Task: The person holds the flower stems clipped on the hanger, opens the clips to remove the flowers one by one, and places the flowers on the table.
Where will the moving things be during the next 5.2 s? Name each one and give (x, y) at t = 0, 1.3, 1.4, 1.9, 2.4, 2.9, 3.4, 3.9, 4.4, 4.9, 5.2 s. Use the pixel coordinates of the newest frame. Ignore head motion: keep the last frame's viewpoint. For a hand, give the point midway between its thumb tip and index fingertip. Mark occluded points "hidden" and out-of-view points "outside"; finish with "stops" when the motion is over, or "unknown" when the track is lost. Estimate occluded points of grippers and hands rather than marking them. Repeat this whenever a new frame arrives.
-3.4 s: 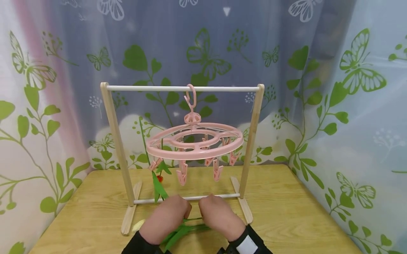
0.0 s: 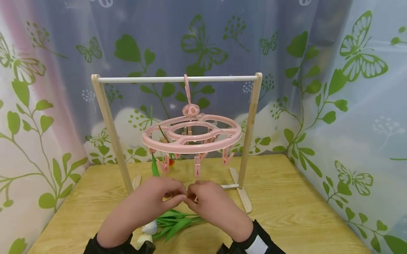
pink round clip hanger: (191, 133) (197, 129) (196, 129) (187, 127) (186, 127) (199, 128) (193, 128) (197, 130) (191, 130) (184, 130) (188, 133)
left hand: (187, 193) (180, 159) (183, 162) (185, 170) (161, 152) (177, 161) (179, 162) (150, 154) (165, 153) (169, 156) (174, 158)
right hand: (186, 197) (198, 171) (197, 168) (199, 160) (203, 157) (202, 157) (201, 155) (219, 151) (225, 149) (223, 145) (221, 146)

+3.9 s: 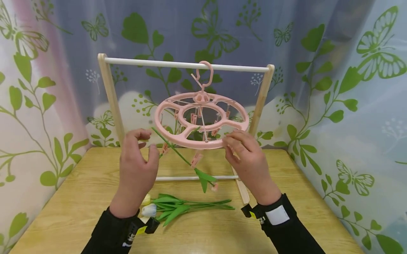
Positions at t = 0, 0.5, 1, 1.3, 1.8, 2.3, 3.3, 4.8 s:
pink round clip hanger: (202, 119) (196, 119) (190, 118) (194, 121) (190, 117) (188, 117) (203, 119) (204, 119)
pale pink artificial tulip: (195, 169) (195, 169) (195, 169) (195, 169) (195, 169) (195, 169) (201, 163) (210, 166)
left hand: (155, 139) (170, 139) (174, 143) (179, 145) (184, 156) (204, 175) (204, 166) (208, 170)
right hand: (224, 142) (230, 140) (228, 136) (226, 137) (218, 141) (214, 141) (222, 150) (211, 151)

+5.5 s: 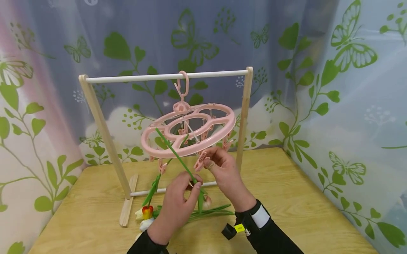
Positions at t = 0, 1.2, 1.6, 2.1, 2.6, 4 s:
pale pink artificial tulip: (194, 180) (184, 176) (176, 168) (169, 177) (171, 177) (177, 190)
left hand: (202, 179) (191, 171) (183, 167) (178, 176) (174, 179) (181, 194)
right hand: (203, 156) (203, 158) (204, 166) (193, 173) (193, 166) (185, 192)

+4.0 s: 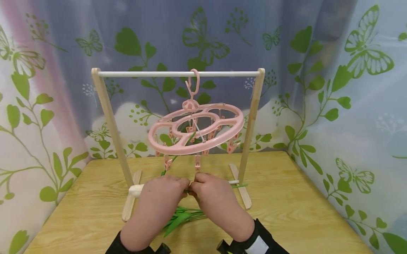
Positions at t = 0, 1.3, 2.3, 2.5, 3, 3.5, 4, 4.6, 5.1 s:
pale pink artificial tulip: (184, 188) (184, 195) (177, 193) (177, 195) (176, 198) (178, 202) (179, 206) stops
left hand: (187, 192) (186, 195) (175, 193) (174, 194) (171, 195) (170, 190) (171, 194) (173, 194) (174, 197)
right hand: (190, 190) (195, 193) (208, 189) (208, 190) (207, 193) (208, 196) (209, 199) stops

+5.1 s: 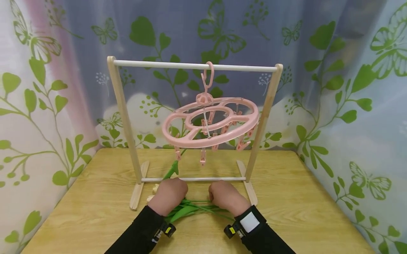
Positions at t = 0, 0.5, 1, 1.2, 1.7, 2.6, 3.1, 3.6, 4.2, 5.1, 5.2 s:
pink round clip hanger: (210, 121) (210, 121) (210, 121) (210, 121) (210, 121) (210, 121) (210, 120) (211, 121) (207, 123) (195, 122) (195, 122)
left hand: (181, 190) (184, 189) (182, 190) (182, 190) (186, 193) (164, 160) (169, 140) (177, 141) (188, 146) (167, 135) (169, 136)
right hand: (213, 196) (215, 195) (213, 196) (212, 198) (208, 195) (202, 188) (209, 186) (213, 169) (214, 147) (233, 142) (233, 141)

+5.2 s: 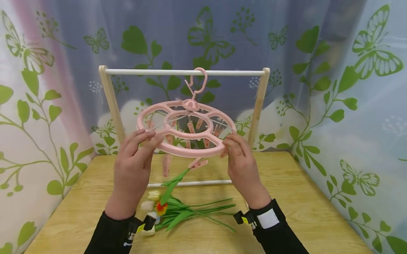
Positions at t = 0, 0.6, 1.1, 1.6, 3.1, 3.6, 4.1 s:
pink round clip hanger: (187, 126) (189, 129) (191, 126) (191, 126) (198, 125) (207, 125) (201, 125)
red and yellow artificial tulip: (179, 178) (179, 178) (179, 178) (201, 185) (179, 172) (179, 173) (183, 174)
left hand: (161, 141) (171, 146) (205, 181) (206, 180) (185, 172) (185, 173) (187, 175)
right hand: (225, 143) (214, 150) (210, 150) (209, 151) (214, 150) (213, 163) (208, 166)

